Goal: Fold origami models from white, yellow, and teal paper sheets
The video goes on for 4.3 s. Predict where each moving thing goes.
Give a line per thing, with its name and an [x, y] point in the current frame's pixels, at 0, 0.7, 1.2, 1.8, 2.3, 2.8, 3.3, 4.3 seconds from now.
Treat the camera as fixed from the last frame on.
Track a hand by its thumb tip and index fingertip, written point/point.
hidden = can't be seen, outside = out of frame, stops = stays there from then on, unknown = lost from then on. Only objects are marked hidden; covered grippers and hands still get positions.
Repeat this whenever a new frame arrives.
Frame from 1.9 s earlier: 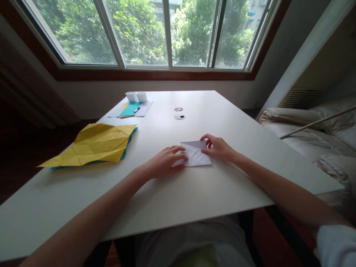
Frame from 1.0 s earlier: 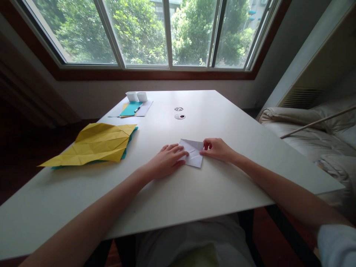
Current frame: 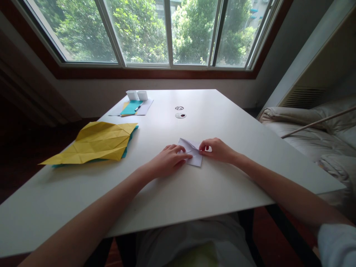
left hand: [184, 160]/[194, 158] [188, 161]/[194, 157] [186, 159]/[184, 144] [183, 153]/[182, 142] [183, 153]/[183, 138] unknown
right hand: [202, 152]/[200, 153] [201, 152]/[199, 150] [201, 152]/[197, 153] [201, 153]/[195, 154] [200, 153]/[195, 154] [200, 155]/[195, 155] [191, 145]/[193, 144] [195, 155]/[200, 144]

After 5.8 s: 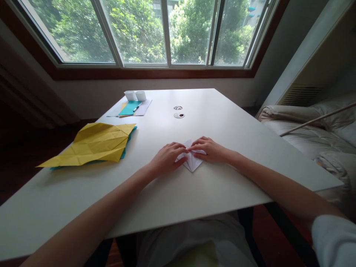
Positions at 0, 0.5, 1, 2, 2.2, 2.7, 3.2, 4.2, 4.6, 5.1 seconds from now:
right hand: [195, 155]/[188, 152] [208, 144]/[202, 142] [208, 150]/[200, 145] [199, 146]/[199, 147] [197, 147]/[198, 145] [196, 149]/[196, 149] [192, 165]/[194, 150] [195, 169]/[192, 151] [198, 154]/[194, 155] [198, 156]/[191, 155]

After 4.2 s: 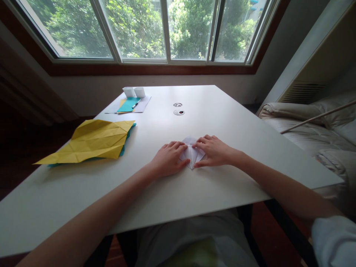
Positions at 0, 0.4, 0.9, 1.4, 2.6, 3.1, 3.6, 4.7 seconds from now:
white folded origami paper: [192, 153] [192, 154] [193, 154] [195, 157] [193, 153] [190, 144] [189, 143] [191, 148]
left hand: [190, 160]/[189, 148] [187, 160]/[188, 150] [185, 162]/[190, 164] [182, 161]/[188, 161] [182, 154]/[181, 149] [184, 145]/[178, 137] [180, 142]/[177, 137] [175, 159]/[183, 159]
right hand: [195, 166]/[192, 148] [198, 151]/[194, 152] [198, 153]/[191, 153] [199, 151]/[196, 153] [199, 150]/[199, 145] [198, 145]/[200, 138] [198, 146]/[194, 141] [208, 144]/[194, 147]

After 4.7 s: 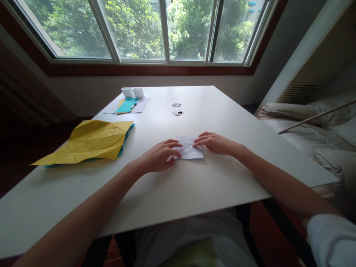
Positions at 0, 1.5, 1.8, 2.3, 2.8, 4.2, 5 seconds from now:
left hand: [173, 159]/[182, 159] [182, 166]/[189, 151] [186, 166]/[188, 151] [189, 167]/[187, 152] [189, 167]/[187, 153] [185, 164]/[192, 161] [185, 156]/[184, 149]
right hand: [206, 144]/[192, 148] [196, 147]/[195, 147] [196, 146]/[196, 145] [195, 148]/[192, 148] [192, 169]/[190, 148] [194, 155]/[187, 150] [198, 150]/[195, 141]

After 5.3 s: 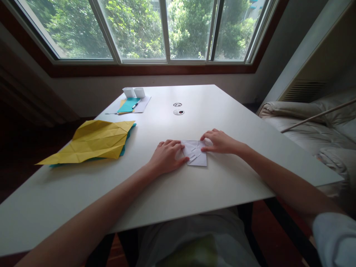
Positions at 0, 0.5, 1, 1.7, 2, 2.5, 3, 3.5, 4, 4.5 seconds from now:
left hand: [189, 158]/[185, 147] [189, 158]/[186, 147] [187, 158]/[191, 152] [186, 160]/[197, 161] [185, 160]/[197, 161] [185, 160]/[197, 161] [184, 160]/[197, 161] [185, 164]/[188, 159] [188, 166]/[187, 161] [186, 156]/[185, 155]
right hand: [202, 150]/[202, 142] [203, 150]/[197, 140] [202, 157]/[197, 158] [192, 148]/[196, 145] [189, 142]/[192, 140] [190, 139]/[192, 138] [203, 159]/[200, 158] [202, 162]/[197, 158] [200, 158]/[197, 158] [196, 154]/[195, 152]

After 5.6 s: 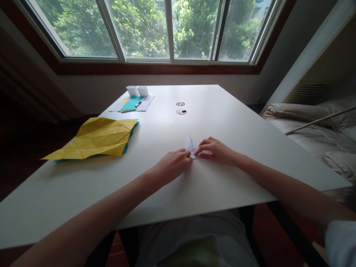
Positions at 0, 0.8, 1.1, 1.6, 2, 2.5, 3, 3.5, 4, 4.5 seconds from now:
left hand: [187, 163]/[189, 165] [182, 165]/[183, 170] [181, 164]/[184, 170] [184, 157]/[189, 158] [185, 154]/[190, 154] [189, 162]/[190, 154] [183, 151]/[187, 137] [179, 149]/[180, 146] [186, 154]/[184, 156] [183, 158]/[188, 152]
right hand: [198, 157]/[195, 156] [204, 156]/[191, 152] [203, 156]/[191, 152] [203, 157]/[194, 147] [203, 159]/[199, 158] [202, 162]/[200, 163] [202, 148]/[199, 145] [201, 150]/[201, 148] [200, 150]/[200, 151] [202, 151]/[196, 147]

